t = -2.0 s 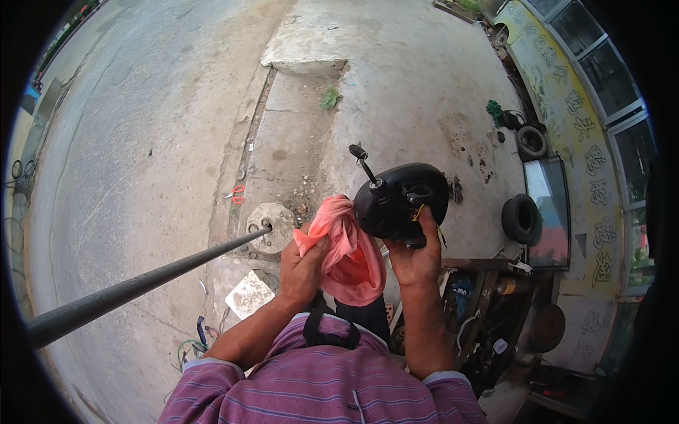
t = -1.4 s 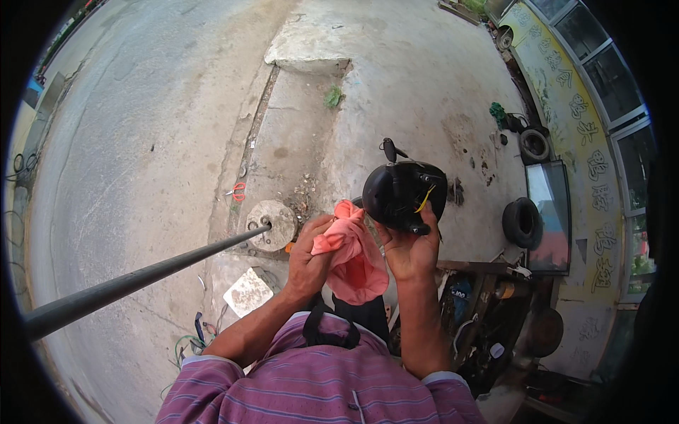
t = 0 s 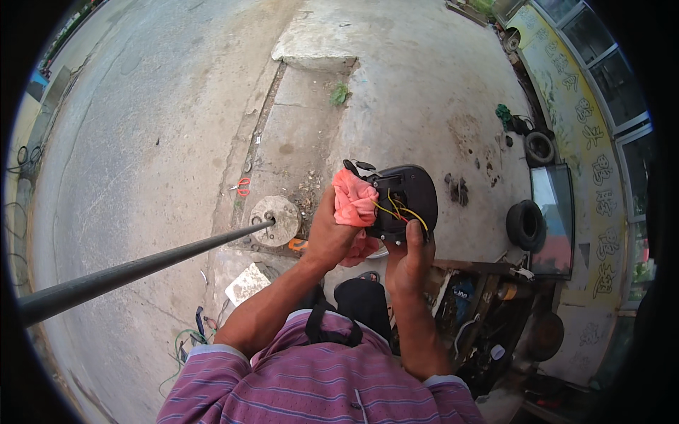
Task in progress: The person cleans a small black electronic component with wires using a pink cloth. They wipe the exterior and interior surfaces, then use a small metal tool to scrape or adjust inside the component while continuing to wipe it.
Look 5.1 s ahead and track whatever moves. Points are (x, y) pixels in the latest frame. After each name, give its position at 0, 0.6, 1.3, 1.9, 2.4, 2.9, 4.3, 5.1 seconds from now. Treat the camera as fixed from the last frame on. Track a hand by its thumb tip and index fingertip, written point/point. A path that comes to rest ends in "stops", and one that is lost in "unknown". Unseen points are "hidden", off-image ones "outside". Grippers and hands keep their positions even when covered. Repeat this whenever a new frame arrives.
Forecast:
black and silver headlight unit with wires: (401, 204) (406, 212) (378, 289) (375, 299) (383, 279) (386, 277) (382, 263) (354, 251)
pink cloth: (354, 204) (339, 240) (381, 245) (390, 266) (321, 262) (339, 285) (332, 256) (320, 256)
small metal tool with black ends: (359, 167) (356, 204) (360, 310) (391, 278) (416, 249) (407, 245) (404, 217) (394, 214)
left hand: (371, 204)/(358, 190) (343, 223)/(340, 211) (374, 251)/(387, 225) (379, 275)/(392, 255) (323, 275)/(337, 248) (336, 299)/(357, 267) (360, 251)/(361, 228) (347, 264)/(354, 234)
right hand: (415, 222)/(410, 201) (439, 225)/(428, 204) (400, 248)/(379, 246) (388, 283)/(389, 258) (403, 298)/(401, 257) (397, 294)/(396, 257) (416, 256)/(398, 223) (391, 236)/(388, 215)

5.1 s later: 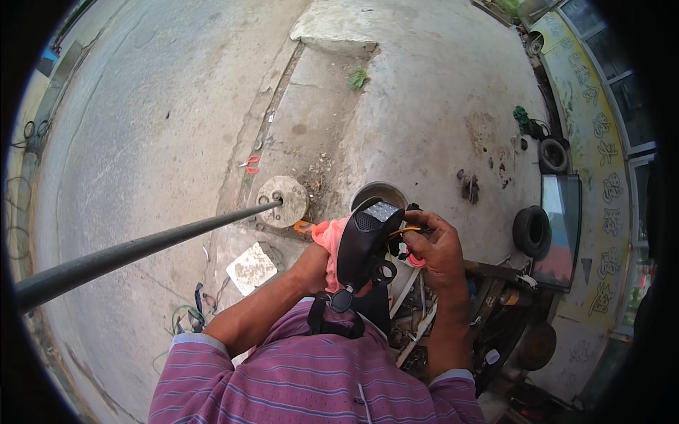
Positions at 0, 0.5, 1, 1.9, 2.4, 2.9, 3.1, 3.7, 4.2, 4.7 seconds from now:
black and silver headlight unit with wires: (367, 244) (395, 243) (394, 239) (397, 240) (417, 254) (409, 246) (425, 233) (395, 267) (410, 251) (442, 199)
pink cloth: (331, 246) (350, 232) (356, 215) (366, 215) (344, 208) (399, 225) (416, 243) (421, 224) (364, 210) (382, 268)
left hand: (359, 258)/(368, 226) (368, 235)/(360, 221) (370, 221)/(372, 204) (383, 216)/(382, 192) (358, 201)/(359, 194) (409, 237)/(409, 186) (417, 259)/(430, 206) (432, 225)/(423, 204) (369, 193)/(386, 196) (401, 299)/(404, 253)
right hand: (408, 233)/(405, 210) (450, 237)/(409, 216) (446, 221)/(411, 205) (445, 240)/(416, 214) (465, 237)/(432, 219) (447, 234)/(428, 233) (444, 230)/(438, 237) (440, 234)/(423, 240) (457, 232)/(427, 217) (474, 208)/(462, 193)

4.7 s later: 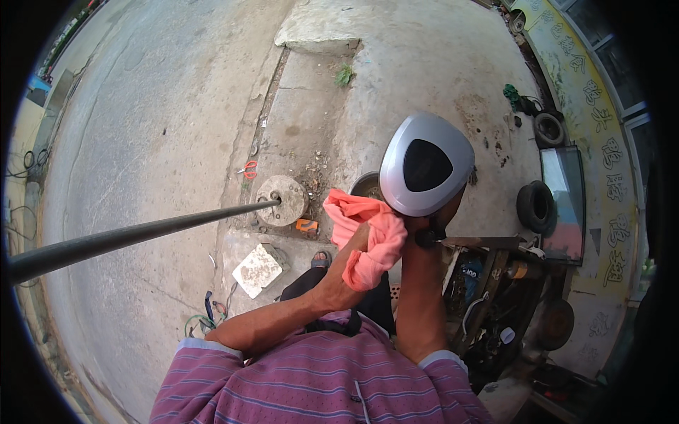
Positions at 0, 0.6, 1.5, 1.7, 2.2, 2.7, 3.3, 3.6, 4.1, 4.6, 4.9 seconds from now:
black and silver headlight unit with wires: (425, 165) (411, 176) (408, 198) (407, 203) (396, 206) (408, 198) (406, 197) (412, 215) (410, 209) (424, 186) (421, 179)
pink cloth: (367, 235) (353, 209) (355, 204) (351, 202) (341, 190) (386, 221) (388, 225) (381, 210) (363, 214) (347, 235) (328, 200)
left hand: (390, 265)/(390, 220) (384, 216)/(341, 157) (369, 207)/(353, 173) (359, 194)/(351, 181) (363, 191)/(354, 151) (402, 227)/(395, 172) (402, 234)/(396, 181) (402, 210)/(396, 169) (370, 225)/(378, 207) (342, 228)/(345, 213) (343, 203)/(345, 184)
right hand: (460, 171)/(445, 157) (431, 191)/(417, 169) (404, 205)/(414, 191) (428, 211)/(414, 195) (416, 211)/(415, 192) (424, 197)/(408, 192) (421, 205)/(412, 203) (424, 203)/(413, 205) (437, 199)/(423, 186) (442, 191)/(428, 177) (431, 185)/(420, 174)

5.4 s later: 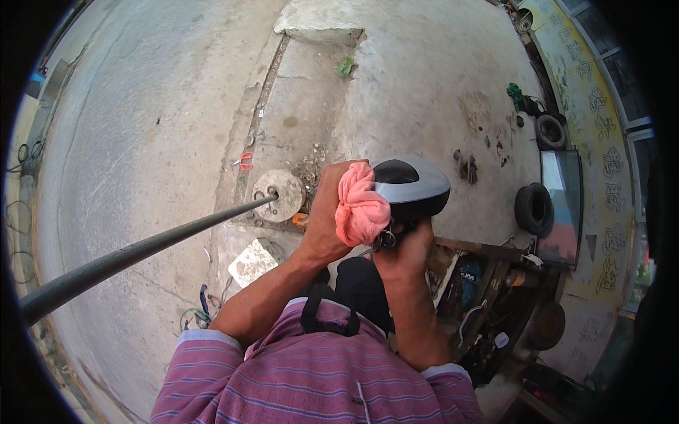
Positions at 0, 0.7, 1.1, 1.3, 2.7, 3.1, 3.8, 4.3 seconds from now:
black and silver headlight unit with wires: (408, 189) (409, 189) (401, 198) (399, 203) (385, 234) (371, 252) (366, 266) (355, 295)
pink cloth: (361, 206) (346, 208) (356, 227) (360, 220) (350, 238) (342, 222) (334, 226) (351, 263)
small metal tool with black ends: hidden hidden hidden hidden (385, 241) (377, 263) (370, 284) (350, 317)
left hand: (379, 218)/(363, 170) (370, 203)/(372, 180) (380, 234)/(389, 207) (382, 235)/(374, 176) (363, 234)/(366, 201) (356, 215)/(346, 211) (348, 229)/(351, 219) (357, 264)/(358, 254)
right hand: (419, 201)/(403, 190) (440, 201)/(421, 195) (420, 201)/(424, 194) (418, 202)/(420, 199) (368, 268)/(374, 255) (363, 287)/(366, 274) (367, 300)/(371, 294) (357, 330)/(357, 324)

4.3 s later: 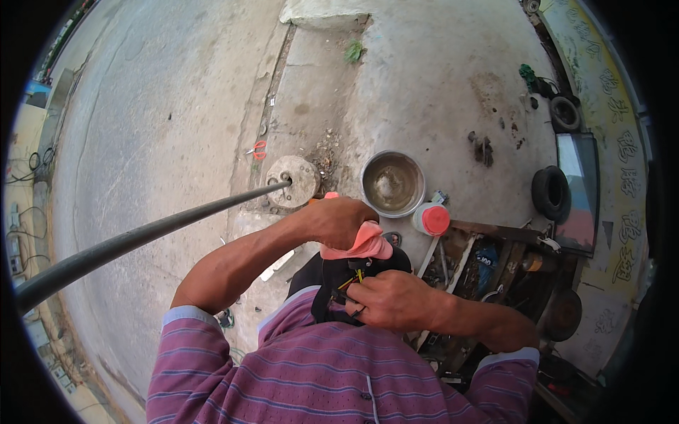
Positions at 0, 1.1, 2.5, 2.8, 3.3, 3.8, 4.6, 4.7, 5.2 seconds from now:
black and silver headlight unit with wires: (361, 273) (356, 248) (374, 220) (370, 229) (370, 228) (374, 219) (370, 209) (368, 209) (358, 206)
pink cloth: (359, 242) (323, 196) (317, 230) (315, 239) (313, 240) (317, 232) (304, 225) (302, 225) (298, 223)
small metal tool with black ends: (355, 297) (375, 265) (443, 214) (412, 205) (424, 195) (440, 191) (463, 237) (463, 237) (455, 248)
left hand: (364, 242)/(366, 232) (336, 192)/(342, 183) (347, 250)/(348, 198) (343, 262)/(343, 206) (345, 265)/(337, 201) (347, 253)/(341, 196) (351, 242)/(353, 198) (344, 234)/(349, 195) (314, 201)/(337, 194)
right hand: (363, 311)/(363, 304) (364, 286)/(366, 275) (404, 241)/(412, 216) (396, 240)/(406, 209) (385, 259)/(421, 199) (400, 252)/(440, 192) (466, 249)/(465, 240) (469, 251)/(469, 240) (482, 268)/(472, 245)

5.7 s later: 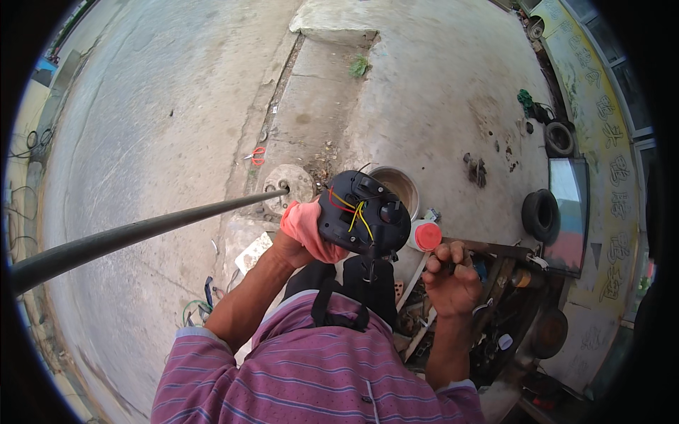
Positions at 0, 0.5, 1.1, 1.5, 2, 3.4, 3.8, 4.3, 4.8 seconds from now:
black and silver headlight unit with wires: (363, 214) (376, 249) (380, 259) (375, 276) (372, 278) (433, 338) (426, 360) (391, 384) outside
pink cloth: (308, 230) (316, 240) (325, 244) (327, 252) (336, 244) (430, 306) (446, 324) (418, 366) outside
left hand: (321, 206)/(343, 200) (352, 264)/(365, 225) (355, 272)/(371, 236) (353, 270)/(371, 240) (360, 272)/(377, 239) (434, 318)/(445, 311) (452, 328)/(453, 324) (406, 372)/(415, 375) outside
right hand: (461, 264)/(455, 252) (429, 256)/(432, 260) (428, 254)/(397, 250) (417, 264)/(372, 256) (389, 278)/(374, 258) (452, 350)/(439, 339) (449, 369)/(439, 351) (389, 404)/(394, 380) outside/(372, 420)

